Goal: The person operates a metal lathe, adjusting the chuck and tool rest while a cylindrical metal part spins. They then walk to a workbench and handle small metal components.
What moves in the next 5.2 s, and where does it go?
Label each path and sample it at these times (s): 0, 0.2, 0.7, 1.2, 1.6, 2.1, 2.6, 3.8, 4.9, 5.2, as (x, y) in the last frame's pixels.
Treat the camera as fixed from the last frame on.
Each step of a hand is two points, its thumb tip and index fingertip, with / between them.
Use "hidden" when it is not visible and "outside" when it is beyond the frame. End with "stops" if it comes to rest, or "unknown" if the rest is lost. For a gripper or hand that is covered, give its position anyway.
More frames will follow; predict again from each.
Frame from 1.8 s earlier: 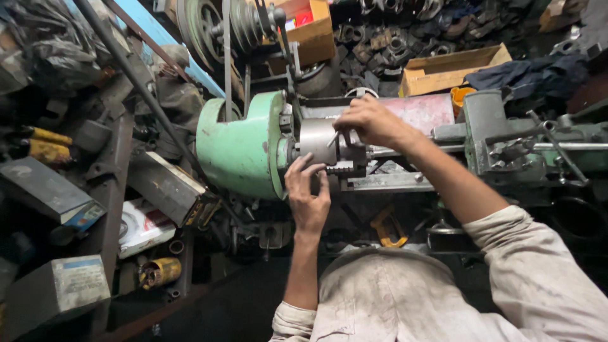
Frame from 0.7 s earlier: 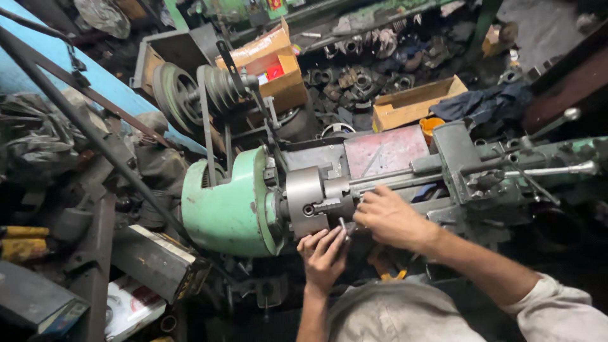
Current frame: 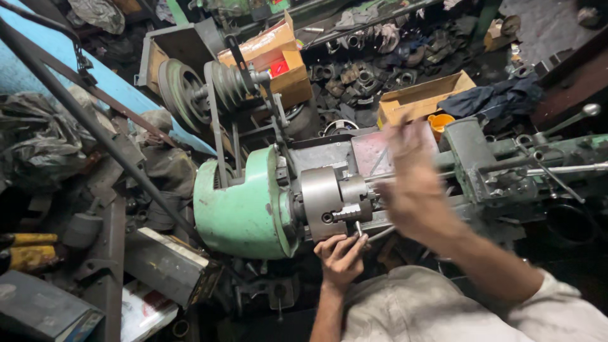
steel T-handle chuck key: (359, 233) (359, 236) (365, 245) (367, 284) (346, 277) stops
strip of emery cloth: hidden hidden hidden (419, 297) (419, 297) (419, 297) (385, 264) (380, 288) (396, 289) (400, 288)
left hand: (356, 249)/(365, 238) (354, 252)/(365, 238) (367, 268)/(361, 246) (354, 284)/(354, 277) (358, 269)/(349, 266) (357, 243)/(350, 249) (379, 277)/(363, 262) (362, 274)/(354, 265) (299, 298)/(258, 284) (312, 286)/(304, 273)
right hand: (388, 175)/(401, 126) (367, 201)/(387, 165) (364, 247)/(367, 239) (417, 259)/(417, 252) (434, 274)/(432, 268) (448, 286)/(446, 278) (408, 250)/(400, 247) (393, 266)/(393, 264) (396, 270)/(400, 277) (398, 266)/(414, 261)

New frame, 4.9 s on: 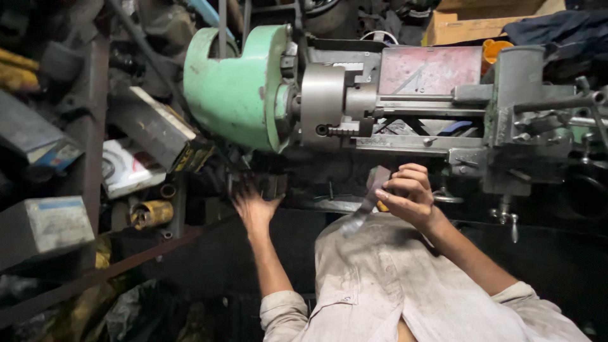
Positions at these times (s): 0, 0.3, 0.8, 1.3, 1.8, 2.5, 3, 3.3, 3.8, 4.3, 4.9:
strip of emery cloth: (367, 201) (372, 201) (384, 198) (402, 218) (380, 207) (391, 169) (392, 132) stops
left hand: (282, 196)/(245, 173) (296, 189)/(290, 174) (370, 200)/(374, 184) (386, 216)/(384, 212) (376, 203)/(378, 199) (391, 188)/(394, 171) (398, 144)/(408, 144) (402, 145)/(418, 160) (405, 147)/(422, 154) stops
right hand: (376, 188)/(377, 193) (380, 185)/(398, 182) (387, 201)/(383, 189) (418, 218)/(412, 209) (379, 203)/(377, 196) (400, 157)/(395, 150) (396, 113)/(397, 103) (389, 116)/(391, 107) stops

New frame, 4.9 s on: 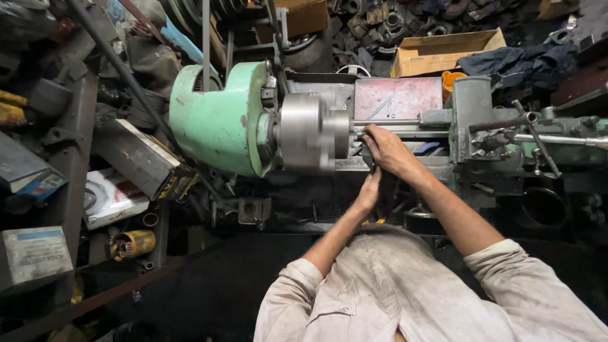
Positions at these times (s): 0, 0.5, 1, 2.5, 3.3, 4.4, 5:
strip of emery cloth: (368, 155) (366, 155) (367, 156) (367, 156) (370, 162) (359, 156) (355, 155)
left hand: (379, 167)/(393, 171) (376, 167)/(391, 173) (378, 167)/(391, 168) (376, 165)/(391, 175) (374, 171)/(395, 171) (357, 164)/(377, 160) (355, 160)/(374, 153)

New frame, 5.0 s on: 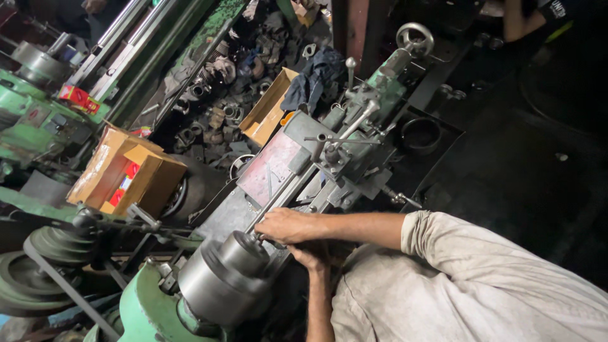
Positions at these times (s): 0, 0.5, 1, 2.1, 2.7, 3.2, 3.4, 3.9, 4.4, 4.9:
strip of emery cloth: (278, 244) (278, 244) (278, 245) (280, 241) (281, 238) (288, 234) (290, 230) (291, 226) stops
left hand: (285, 243)/(294, 222) (285, 242)/(295, 219) (284, 243)/(295, 222) (286, 242)/(297, 218) (287, 237)/(299, 216) (290, 236)/(302, 217) (294, 232)/(304, 216) (298, 232)/(309, 222) (300, 234)/(310, 224) (304, 238)/(309, 229)

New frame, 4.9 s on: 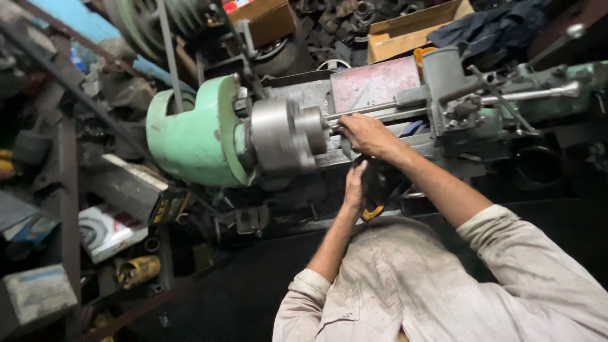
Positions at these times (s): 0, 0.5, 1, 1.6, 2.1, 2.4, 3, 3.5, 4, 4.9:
strip of emery cloth: (349, 150) (351, 196) (338, 221) stops
left hand: (364, 161)/(372, 159) (361, 198)/(355, 186) (311, 207)/(291, 200) (298, 215)/(279, 210) (323, 203)/(323, 203) (308, 196)/(303, 196) (341, 157)/(337, 155) (347, 160)/(337, 143) (330, 167)/(313, 162) (335, 158)/(327, 155)
right hand: (341, 131)/(343, 125) (343, 183)/(340, 173) (351, 224)/(354, 213) (357, 222)/(359, 211) (364, 220)/(368, 214) (371, 217)/(377, 210) (376, 215)/(382, 208) (371, 216)/(378, 210) (372, 211)/(379, 206) (373, 207)/(378, 200)

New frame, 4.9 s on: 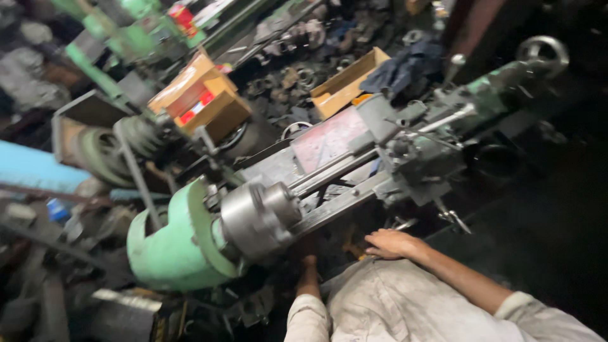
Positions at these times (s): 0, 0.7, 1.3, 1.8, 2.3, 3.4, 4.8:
left hand: (313, 221)/(305, 221) (317, 221)/(313, 222) (296, 284)/(288, 278) (301, 283)/(289, 279) (261, 323)/(257, 326) outside (226, 316)/(211, 326)
right hand: (368, 253)/(371, 244) (369, 246)/(370, 236) (353, 274)/(355, 266) (310, 279)/(309, 266) (311, 265)/(312, 253) (316, 283)/(314, 279) (328, 266)/(329, 266)

